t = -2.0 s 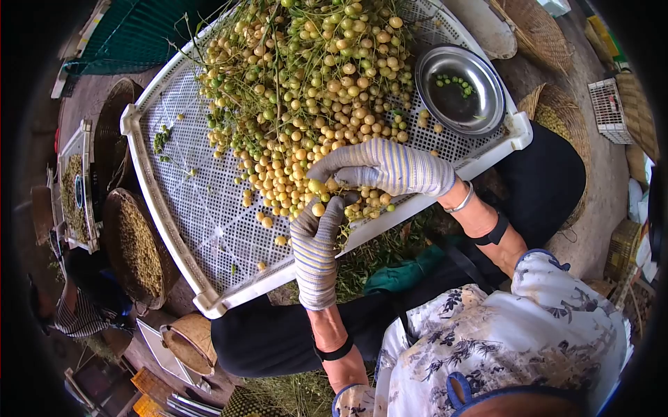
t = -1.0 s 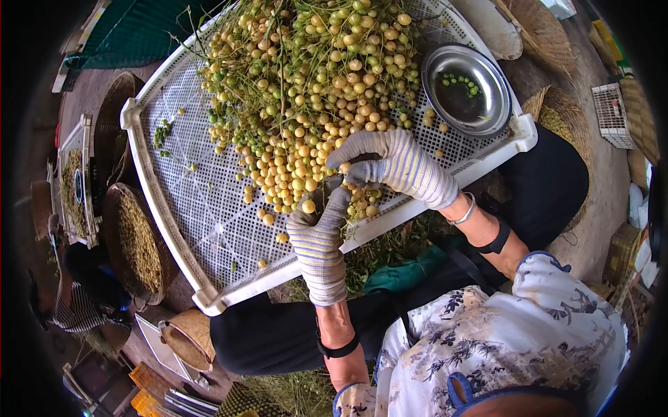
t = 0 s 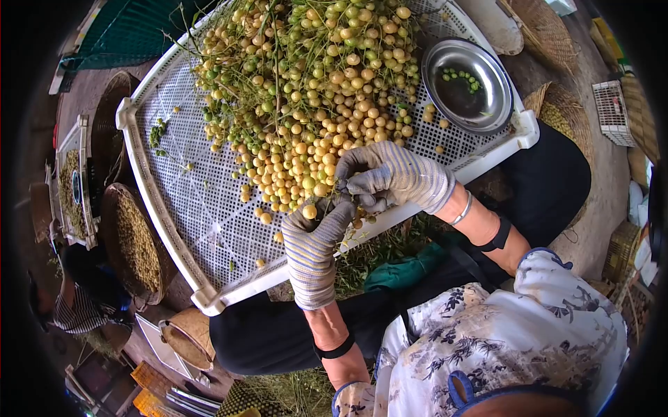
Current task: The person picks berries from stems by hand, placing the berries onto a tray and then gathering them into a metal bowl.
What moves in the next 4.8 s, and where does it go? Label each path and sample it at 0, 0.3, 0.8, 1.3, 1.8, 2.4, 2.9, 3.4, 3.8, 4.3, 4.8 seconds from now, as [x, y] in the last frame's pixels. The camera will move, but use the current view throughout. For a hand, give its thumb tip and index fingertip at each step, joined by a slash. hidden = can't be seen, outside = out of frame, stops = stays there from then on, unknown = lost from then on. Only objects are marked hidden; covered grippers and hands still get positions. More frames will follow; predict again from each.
small sprig of yellow berries: [336, 206] [336, 210] [344, 212] [350, 221] [355, 223] [323, 233] [309, 255] [301, 261] [302, 286] hidden hidden
branch with green berries: hidden hidden hidden hidden hidden hidden hidden hidden hidden [246, 62] [224, 44]
left hand: [347, 206]/[345, 199] [348, 209]/[344, 202] [358, 215]/[354, 206] [368, 230]/[364, 220] [363, 224]/[363, 221] [324, 220]/[322, 224] [311, 229]/[317, 221] [298, 233]/[304, 223] [295, 258]/[301, 259] [214, 370]/[207, 369] [217, 380]/[213, 379]
right hand: [353, 182]/[341, 186] [354, 189]/[343, 195] [335, 190]/[319, 164] [361, 159]/[340, 169] [337, 203]/[331, 192] [356, 216]/[341, 208] [352, 194]/[335, 182] [347, 186]/[333, 152] [383, 191]/[369, 195] [420, 83]/[417, 78] [185, 4]/outside

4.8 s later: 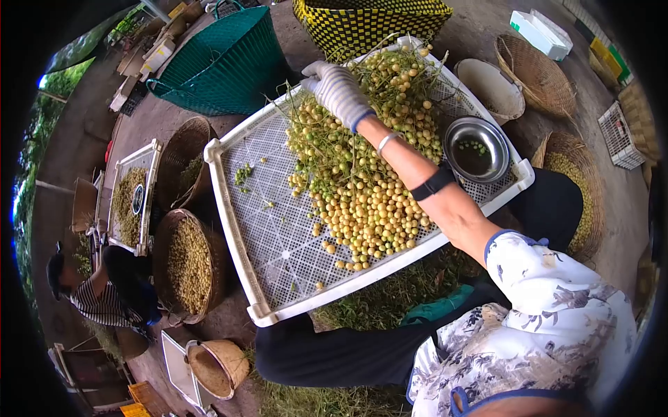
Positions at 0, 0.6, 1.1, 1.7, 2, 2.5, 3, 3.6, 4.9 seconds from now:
branch with green berries: [318, 120] [317, 150] [362, 185] [357, 196] [362, 210] [359, 215] [365, 225] [375, 236] [354, 229]
left hand: [253, 378]/[248, 378] [313, 312]/[307, 303] [347, 223]/[321, 203] [360, 217]/[370, 204] [374, 225]/[376, 220] [374, 231]/[375, 229] [360, 252]/[366, 242] [362, 260]/[366, 250] [361, 262]/[360, 241]
right hand: [299, 86]/[305, 78] [315, 110]/[307, 110] [388, 144]/[373, 144] [397, 231]/[384, 218] [408, 223]/[398, 214] [383, 229]/[378, 218] [402, 199]/[396, 204] [382, 216]/[367, 221] [367, 228]/[360, 229]

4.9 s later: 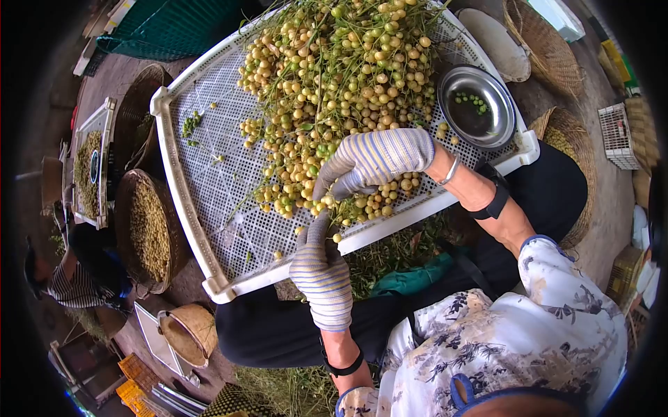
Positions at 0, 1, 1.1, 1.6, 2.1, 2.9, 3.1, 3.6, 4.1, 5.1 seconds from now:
branch with green berries: [318, 193] [320, 196] [320, 198] [312, 198] [309, 207] [219, 169] [154, 119] [188, 136] [193, 131] [193, 131]
branch with yellow and green berries: hidden hidden hidden hidden hidden [278, 188] [278, 188] [278, 188] [278, 188] [346, 194]
left hand: [326, 239]/[324, 213] [317, 233]/[313, 219] [318, 233]/[314, 218] [315, 224]/[318, 226] [285, 232]/[296, 225] [206, 211]/[223, 211] [146, 158]/[160, 157] [190, 172]/[185, 176] [246, 197]/[251, 180] [338, 206]/[346, 201]
right hand: [334, 198]/[325, 197] [346, 195]/[326, 168] [338, 203]/[321, 176] [339, 149]/[334, 152] [357, 186]/[343, 198] [364, 167]/[348, 175] [374, 157]/[360, 164] [384, 146]/[372, 152] [376, 169]/[371, 162] [370, 182]/[362, 178]

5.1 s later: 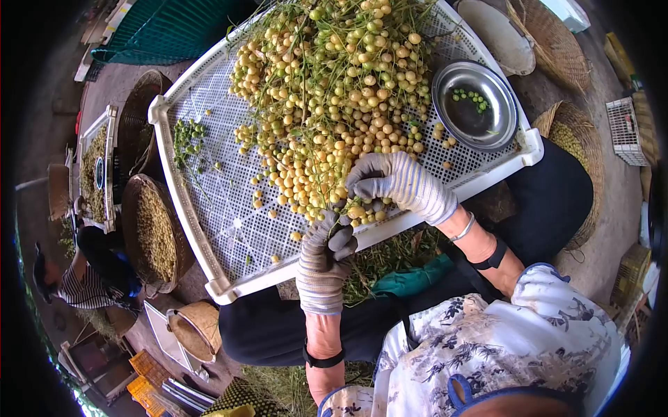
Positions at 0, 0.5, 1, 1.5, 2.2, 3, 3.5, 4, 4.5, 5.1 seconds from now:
branch with yellow and green berries: [334, 203] [338, 192] [346, 191] [345, 183] [346, 192] [345, 201] [349, 205] [345, 206] [341, 204] [332, 203]
left hand: [326, 216]/[335, 209] [340, 214]/[341, 209] [360, 212]/[356, 210] [354, 206]/[350, 196] [330, 212]/[339, 196] [343, 224]/[349, 209] [346, 228]/[349, 213] [354, 218]/[357, 217] [349, 209]/[355, 211] [329, 207]/[340, 205]
right hand: [356, 192]/[350, 187] [363, 169]/[355, 167] [371, 161]/[368, 153] [373, 158]/[365, 143] [365, 181]/[356, 172] [374, 189]/[365, 179] [372, 181]/[361, 190] [353, 212]/[352, 198] [357, 210]/[347, 199] [373, 163]/[362, 167]

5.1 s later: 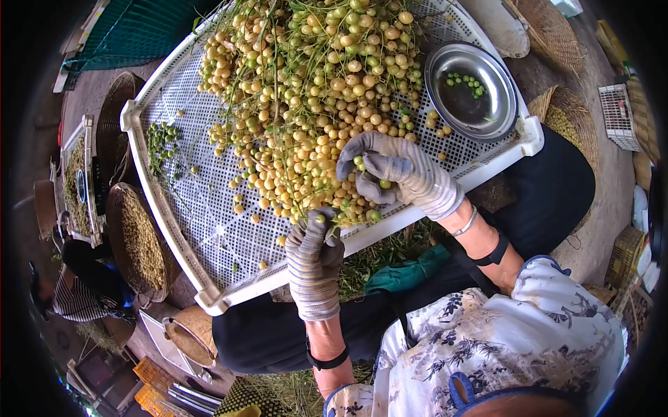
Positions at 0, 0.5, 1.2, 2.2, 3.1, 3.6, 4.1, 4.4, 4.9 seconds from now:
branch with yellow and green berries: [318, 208] [313, 204] [315, 202] [319, 202] [328, 207] [323, 210] [332, 215] [331, 216] [318, 211]
left hand: [315, 216]/[327, 210] [325, 219]/[321, 211] [324, 219]/[320, 210] [314, 217]/[332, 210] [331, 212]/[345, 214] [321, 215]/[337, 225] [334, 219]/[348, 224] [334, 225]/[349, 232] [325, 208]/[328, 207]
right hand: [363, 164]/[350, 168] [347, 204]/[343, 187] [371, 164]/[359, 163] [427, 117]/[424, 104] [351, 183]/[346, 173] [343, 205]/[337, 193] [346, 211]/[334, 201] [360, 173]/[333, 172] [346, 180]/[342, 172]

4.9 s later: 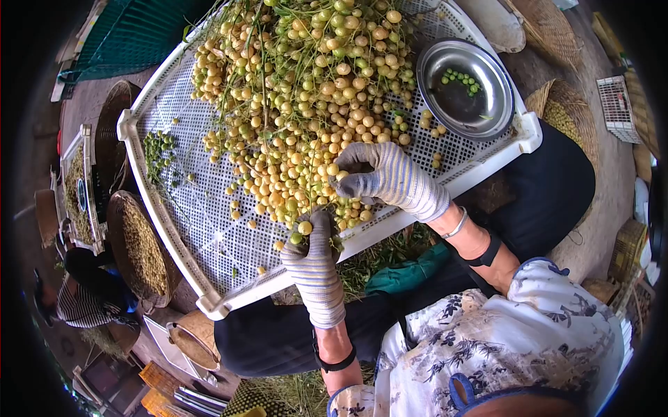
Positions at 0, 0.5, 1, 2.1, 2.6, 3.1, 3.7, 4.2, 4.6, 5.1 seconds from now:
branch with yellow and green berries: [311, 217] [304, 229] [315, 225] [300, 239] [312, 234] [309, 233] [319, 230] [327, 230] [323, 222] [305, 210]
left hand: [318, 214]/[321, 212] [302, 231]/[304, 225] [310, 232]/[312, 223] [302, 233]/[305, 234] [325, 225]/[325, 224] [314, 223]/[319, 223] [334, 240]/[332, 226] [339, 245]/[336, 223] [352, 251]/[340, 223] [308, 223]/[312, 216]
right hand: [337, 186]/[334, 177] [367, 137]/[348, 156] [336, 182]/[322, 181] [331, 174]/[321, 150] [348, 157]/[337, 169] [336, 199]/[334, 204] [327, 229]/[310, 214] [331, 219]/[319, 211] [330, 220]/[320, 207] [336, 195]/[326, 180]

